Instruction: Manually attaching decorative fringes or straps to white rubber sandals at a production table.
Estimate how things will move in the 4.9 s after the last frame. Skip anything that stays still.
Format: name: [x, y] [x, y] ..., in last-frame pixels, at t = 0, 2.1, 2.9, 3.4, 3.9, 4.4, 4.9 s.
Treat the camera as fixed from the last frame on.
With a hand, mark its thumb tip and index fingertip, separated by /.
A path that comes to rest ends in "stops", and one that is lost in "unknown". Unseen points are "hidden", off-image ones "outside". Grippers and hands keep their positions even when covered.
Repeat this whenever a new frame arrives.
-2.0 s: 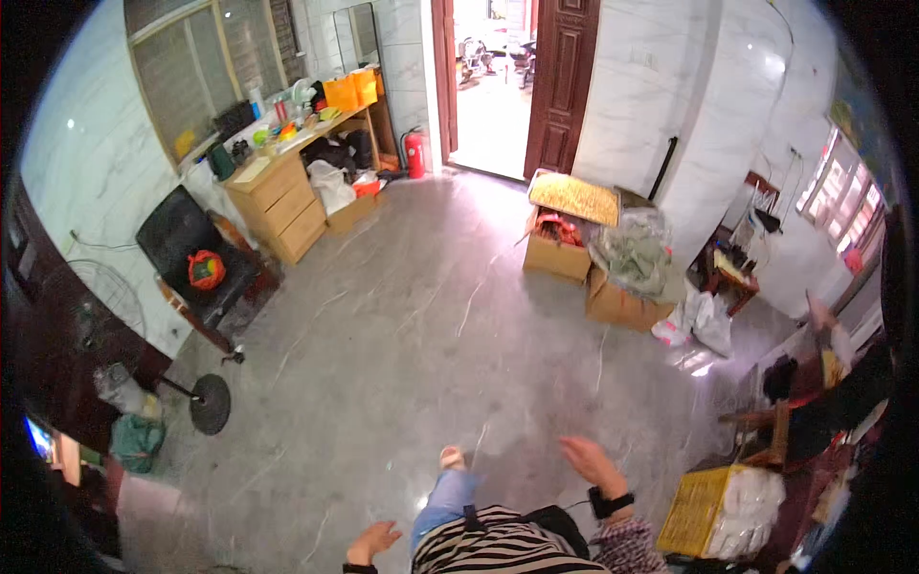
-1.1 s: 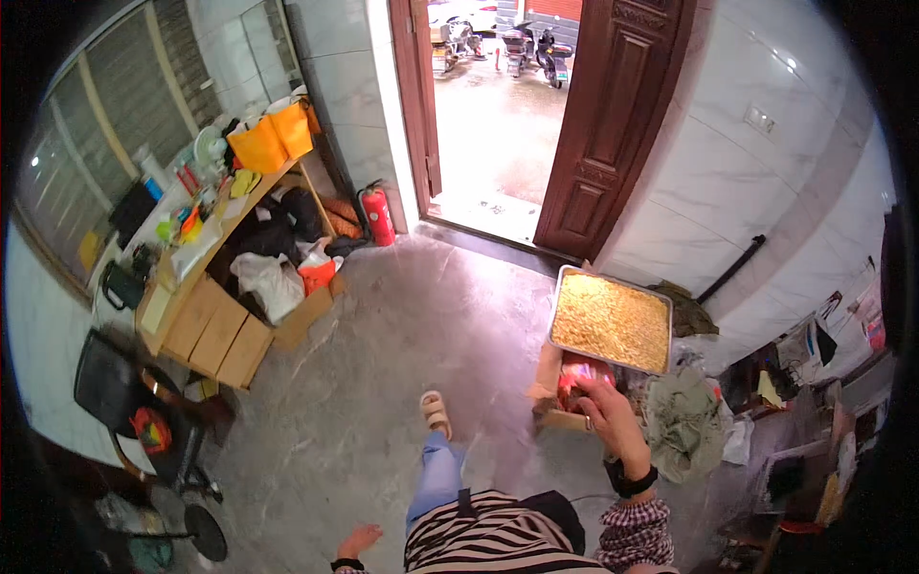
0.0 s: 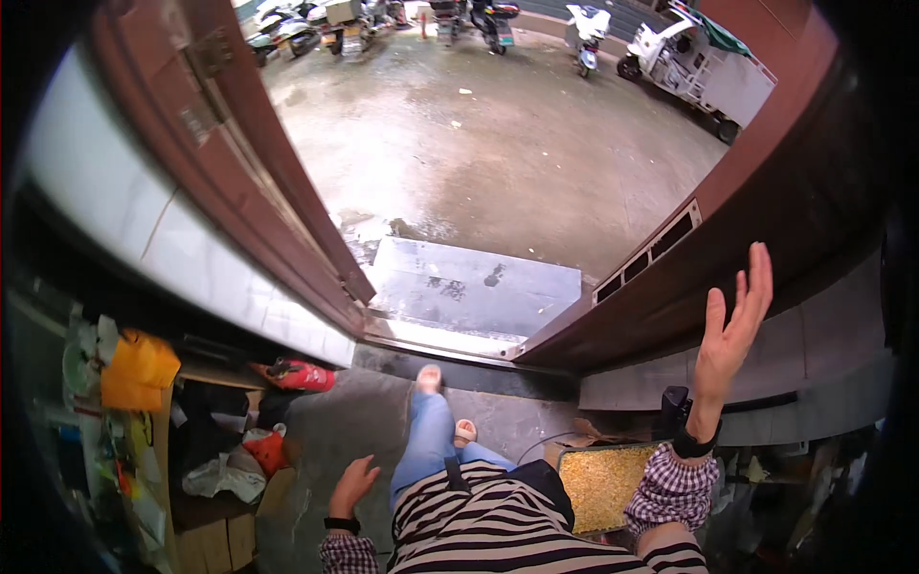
left hand: [380, 468]/[373, 454] [457, 314]/[464, 314] [468, 381]/[475, 384] [515, 494]/[524, 493] outside outside unknown
right hand: [717, 292]/[748, 250] [705, 167]/[737, 215] [537, 449]/[581, 423] outside outside/[389, 570] outside outside

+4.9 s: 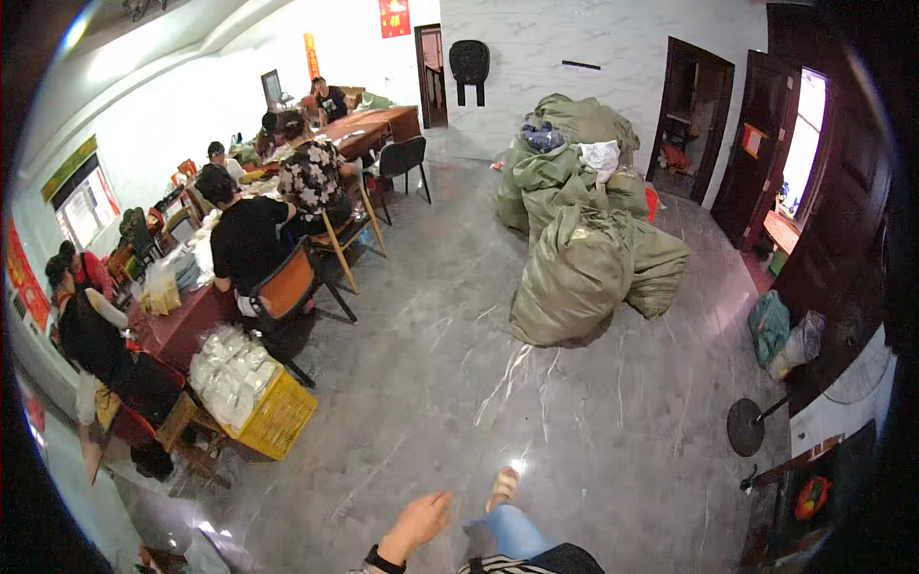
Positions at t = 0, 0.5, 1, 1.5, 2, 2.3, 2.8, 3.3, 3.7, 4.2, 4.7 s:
left hand: [448, 519]/[445, 500] [418, 395]/[410, 393] [422, 244]/[422, 242] [434, 208]/[433, 212] [434, 145]/[434, 145] [446, 132]/[447, 133] [445, 114]/[445, 116] [437, 112]/[436, 114] [429, 112]/[426, 115] [398, 127]/[390, 127] [393, 131]/[384, 132]
right hand: outside [546, 326]/[547, 326] [562, 280]/[561, 281] [497, 156]/[496, 159] [488, 106]/[487, 105] [482, 104]/[481, 103] [458, 102]/[457, 101] [456, 93]/[455, 94] [432, 94]/[431, 96] [420, 109]/[418, 110] [413, 120]/[408, 118]

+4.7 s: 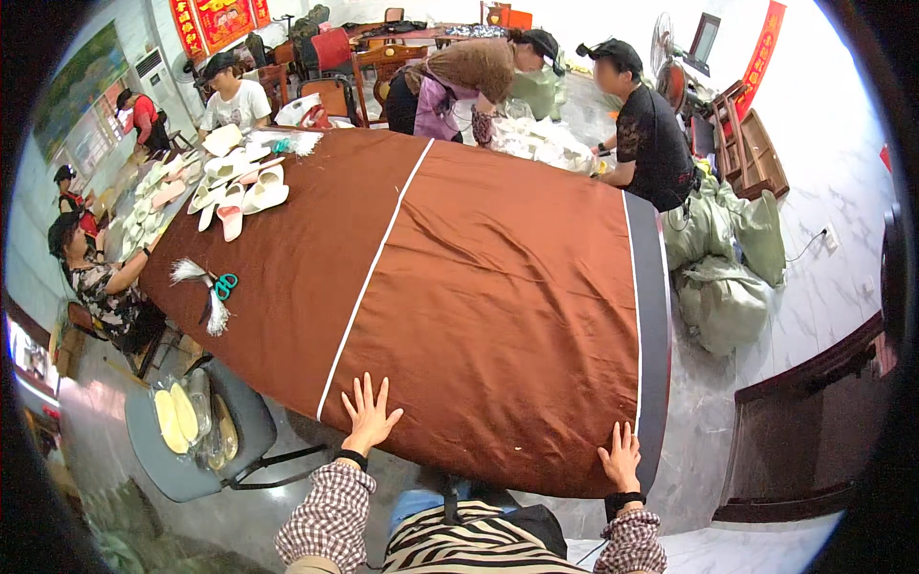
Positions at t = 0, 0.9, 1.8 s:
left hand: [402, 413]/[384, 380] [393, 417]/[390, 386] [364, 243]/[364, 243]
right hand: [598, 454]/[618, 424] [562, 428]/[570, 410] [615, 291]/[625, 289]

